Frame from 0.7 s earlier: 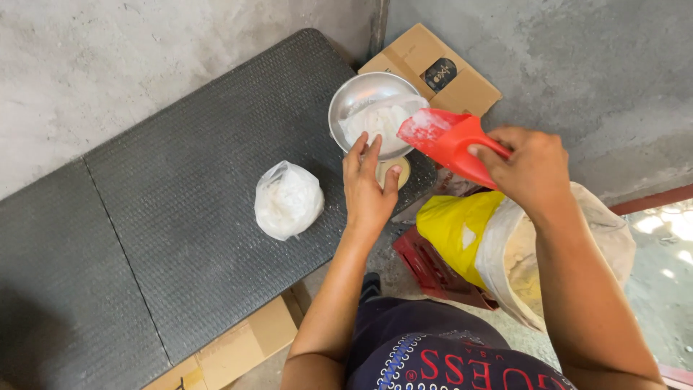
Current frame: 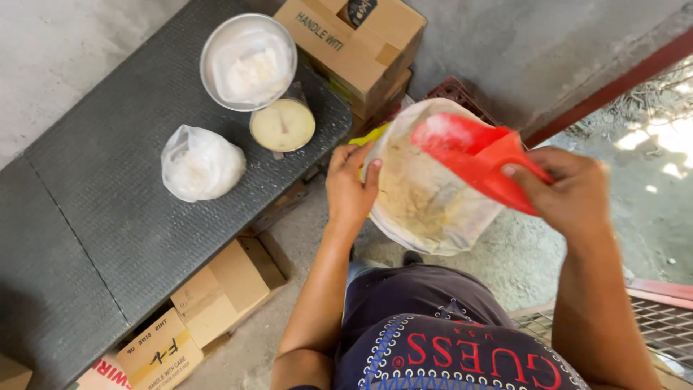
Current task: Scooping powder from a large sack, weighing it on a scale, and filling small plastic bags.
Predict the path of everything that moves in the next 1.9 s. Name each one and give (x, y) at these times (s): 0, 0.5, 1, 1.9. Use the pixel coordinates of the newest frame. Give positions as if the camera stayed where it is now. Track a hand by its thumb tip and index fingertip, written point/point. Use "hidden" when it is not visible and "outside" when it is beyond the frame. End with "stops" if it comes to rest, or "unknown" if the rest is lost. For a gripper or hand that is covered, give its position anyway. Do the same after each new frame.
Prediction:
red plastic scoop: (482, 158) (426, 195) (412, 182) (420, 187)
left hand: (378, 162)/(370, 143) (381, 175)/(377, 156) stops
right hand: (510, 170)/(514, 164) (442, 201)/(449, 197) (425, 189)/(434, 185) (436, 198)/(444, 191)

